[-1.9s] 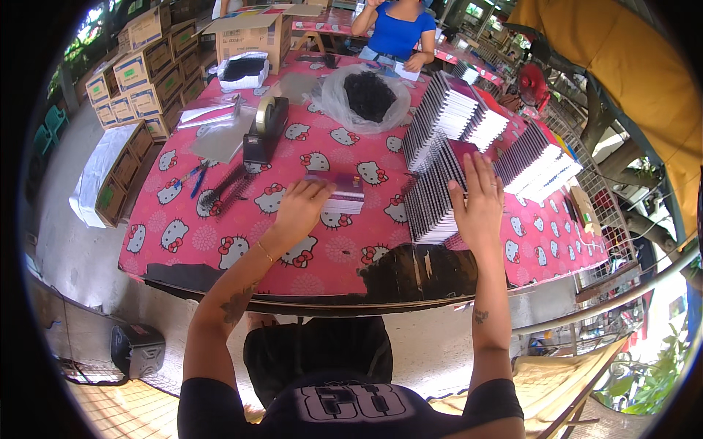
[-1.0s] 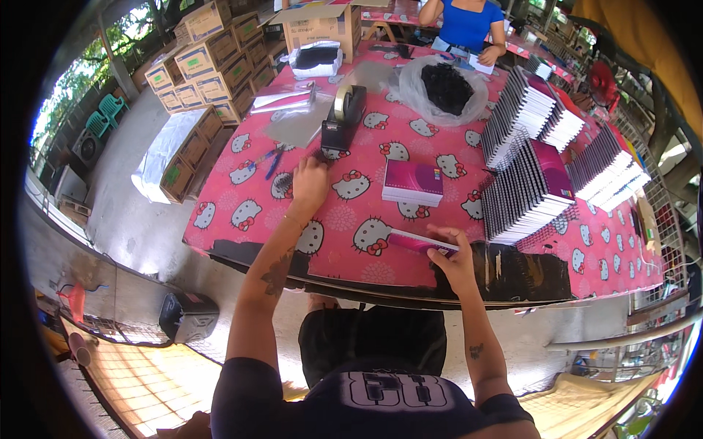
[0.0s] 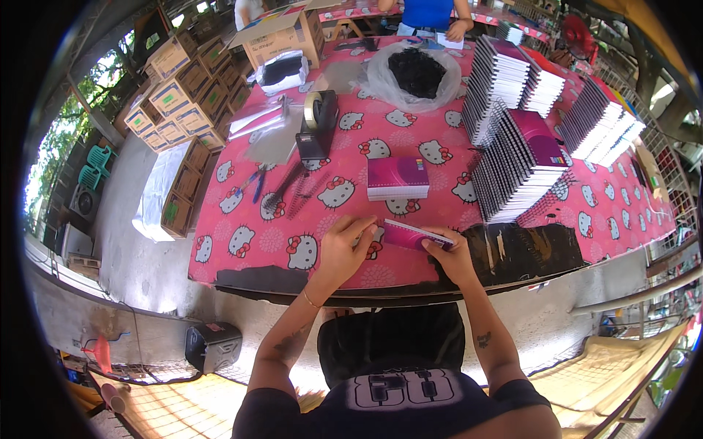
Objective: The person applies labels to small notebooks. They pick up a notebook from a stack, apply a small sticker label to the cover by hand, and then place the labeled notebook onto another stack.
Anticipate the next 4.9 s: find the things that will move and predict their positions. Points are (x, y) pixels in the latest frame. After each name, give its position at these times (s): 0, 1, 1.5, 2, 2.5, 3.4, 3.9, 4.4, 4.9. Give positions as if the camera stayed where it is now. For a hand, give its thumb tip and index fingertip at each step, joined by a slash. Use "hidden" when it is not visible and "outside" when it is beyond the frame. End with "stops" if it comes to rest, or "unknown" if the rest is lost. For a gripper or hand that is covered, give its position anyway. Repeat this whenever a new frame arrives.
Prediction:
purple notebook: (417, 236) (418, 243) (420, 248) (417, 245) (420, 249) (421, 249) (427, 228) (534, 128) (533, 134)
black spiral binding coil: (370, 224) (398, 222) (406, 229) (407, 236) (418, 241) (420, 240) (429, 218) hidden hidden
left hand: (372, 228)/(374, 217) (407, 257)/(389, 214) (412, 267)/(399, 222) (417, 267)/(407, 224) (430, 276)/(420, 229) (427, 248)/(425, 239) (426, 234)/(424, 223) (528, 106)/(533, 96) (412, 180)/(413, 165)
right hand: (424, 242)/(421, 231) (427, 245)/(425, 229) (424, 253)/(419, 236) (417, 252)/(412, 235) (414, 257)/(410, 238) (442, 248)/(438, 241) (444, 237)/(457, 218) (560, 140)/(559, 123) (522, 159)/(533, 142)

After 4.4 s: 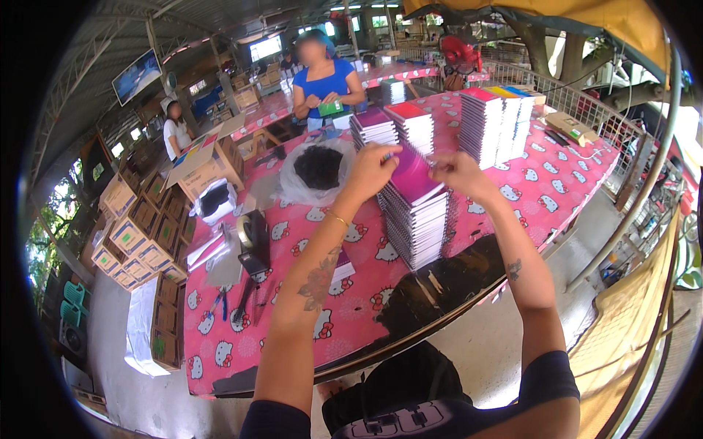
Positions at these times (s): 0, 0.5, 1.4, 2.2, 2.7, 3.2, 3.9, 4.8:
purple notebook: (342, 259) (336, 257) (356, 310) (350, 306) (357, 310) (349, 313) (348, 315) (347, 321)
black spiral binding coil: hidden hidden hidden hidden hidden (261, 291) (313, 314) (312, 314)
left hand: (394, 161)/(397, 150) (333, 264)/(330, 252) (329, 288)/(323, 275) (336, 308)/(337, 296) (357, 318)/(344, 297) (272, 289)/(268, 281) (326, 319)/(323, 310) (335, 315)/(330, 305)
right hand: (430, 173)/(427, 159) (401, 209)/(406, 190) (371, 310)/(372, 301) (397, 286)/(373, 297) (376, 316)/(377, 301) (370, 318)/(364, 308) stops

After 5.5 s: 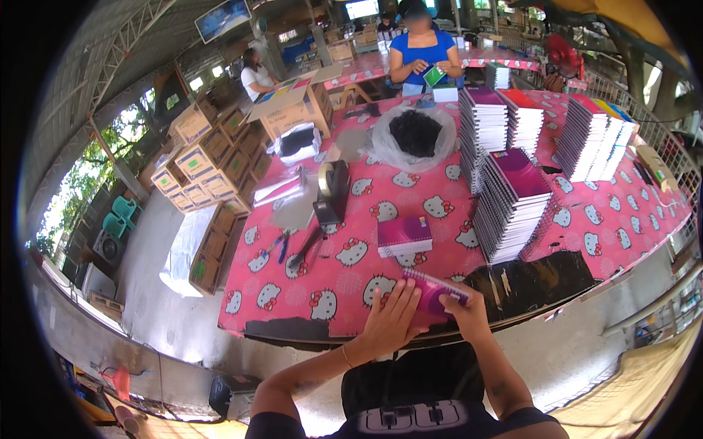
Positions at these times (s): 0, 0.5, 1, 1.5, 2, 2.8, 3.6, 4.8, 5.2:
purple notebook: (433, 296) (439, 298) (435, 293) (440, 296) (434, 294) (434, 299) (492, 165) (521, 169) (521, 169)
black spiral binding coil: (423, 278) (433, 282) (428, 286) (435, 292) (432, 289) (435, 290) hidden hidden hidden
left hand: (423, 314)/(412, 276) (434, 308)/(418, 268) (441, 311)/(429, 272) (436, 304)/(439, 276) (434, 293)/(435, 281) (435, 294)/(435, 289) (468, 188)/(481, 178) outside outside
right hand: (438, 297)/(435, 284) (434, 301)/(431, 289) (430, 300)/(427, 286) (430, 303)/(430, 292) (429, 304)/(431, 289) (451, 296)/(449, 292) (536, 218)/(553, 196) (459, 285)/(458, 279) (458, 285)/(457, 280)

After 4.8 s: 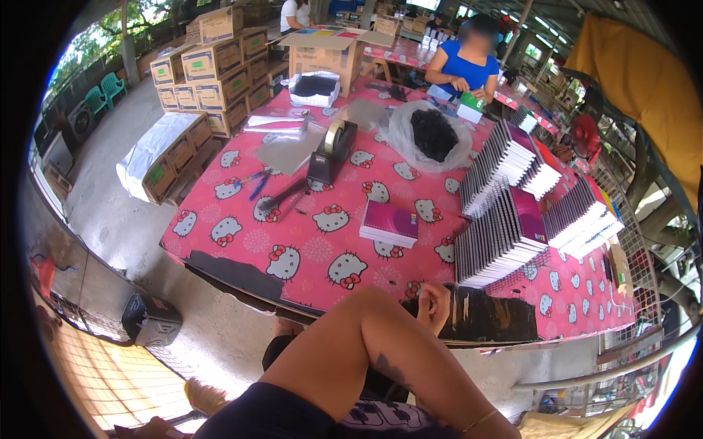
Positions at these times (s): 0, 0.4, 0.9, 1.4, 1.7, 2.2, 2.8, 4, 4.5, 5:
purple notebook: (390, 219) (390, 219) (390, 219) (390, 219) (390, 219) (390, 219) (390, 219) (395, 221) (393, 226) (400, 283)
left hand: outside outside outside outside outside outside outside (379, 237)/(384, 227) (376, 235)/(386, 225) (382, 275)/(400, 260)
right hand: (424, 294)/(426, 287) (424, 293)/(425, 288) (425, 292)/(425, 288) (426, 293)/(426, 289) (426, 292)/(425, 289) (425, 294)/(426, 289) (409, 293)/(411, 287) (416, 291)/(418, 282) (417, 287)/(420, 276) (405, 286)/(428, 261)

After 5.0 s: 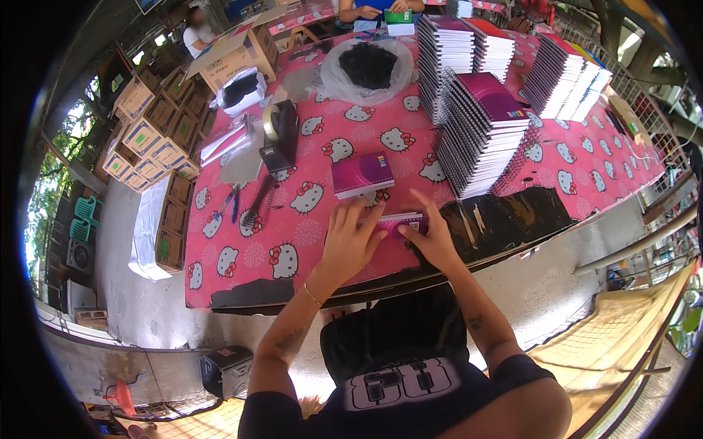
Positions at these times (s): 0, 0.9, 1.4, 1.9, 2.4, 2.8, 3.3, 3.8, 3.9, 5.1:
purple notebook: (395, 226) (389, 236) (384, 241) (384, 240) (382, 240) (383, 240) (386, 239) (387, 240) (387, 240) (389, 251)
black spiral binding coil: hidden hidden hidden hidden hidden (257, 180) (332, 233) (337, 237) (336, 236) (367, 234)
bunch of black spiral coils: (259, 199) (259, 199) (259, 199) (263, 199) (272, 185) (294, 207) stops
left hand: (373, 227)/(381, 205) (282, 199)/(279, 186) (284, 191)/(286, 186) (285, 192)/(281, 186) (269, 191)/(263, 187) (268, 190)/(262, 186) (337, 240)/(335, 228) (337, 236)/(334, 234) (345, 236)/(341, 230) (384, 251)/(358, 209)
right hand: (402, 227)/(413, 192) (400, 238)/(397, 227) (395, 246)/(390, 234) stops

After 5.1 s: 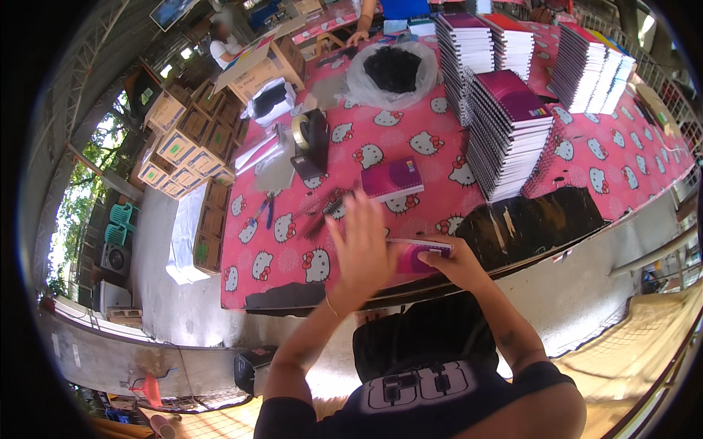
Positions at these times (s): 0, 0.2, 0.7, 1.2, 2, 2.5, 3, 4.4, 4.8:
purple notebook: (415, 257) (417, 253) (415, 247) (420, 250) (430, 248) (431, 208) (505, 89) (514, 90) (514, 90)
purple notebook: (392, 178) (392, 178) (392, 178) (392, 178) (392, 178) (392, 178) (395, 178) (428, 236) (427, 236)
black spiral binding coil: (393, 240) (404, 238) (409, 233) (411, 239) (426, 238) hidden hidden hidden hidden
black spiral binding coil: hidden hidden hidden hidden hidden hidden hidden (355, 204) (373, 232)
left hand: (411, 257)/(383, 217) (425, 283)/(404, 239) (431, 275)/(416, 234) (438, 276)/(421, 233) (430, 247)/(428, 235) (442, 220)/(439, 203) (395, 177)/(391, 160) (356, 207)/(351, 191) (378, 237)/(378, 228)
right hand: (424, 254)/(417, 241) (427, 252)/(421, 238) (427, 246)/(421, 231) (427, 254)/(419, 236) (445, 245)/(446, 240) (451, 225)/(462, 188) (515, 88)/(520, 69) (433, 244)/(428, 232) (431, 243)/(424, 229)

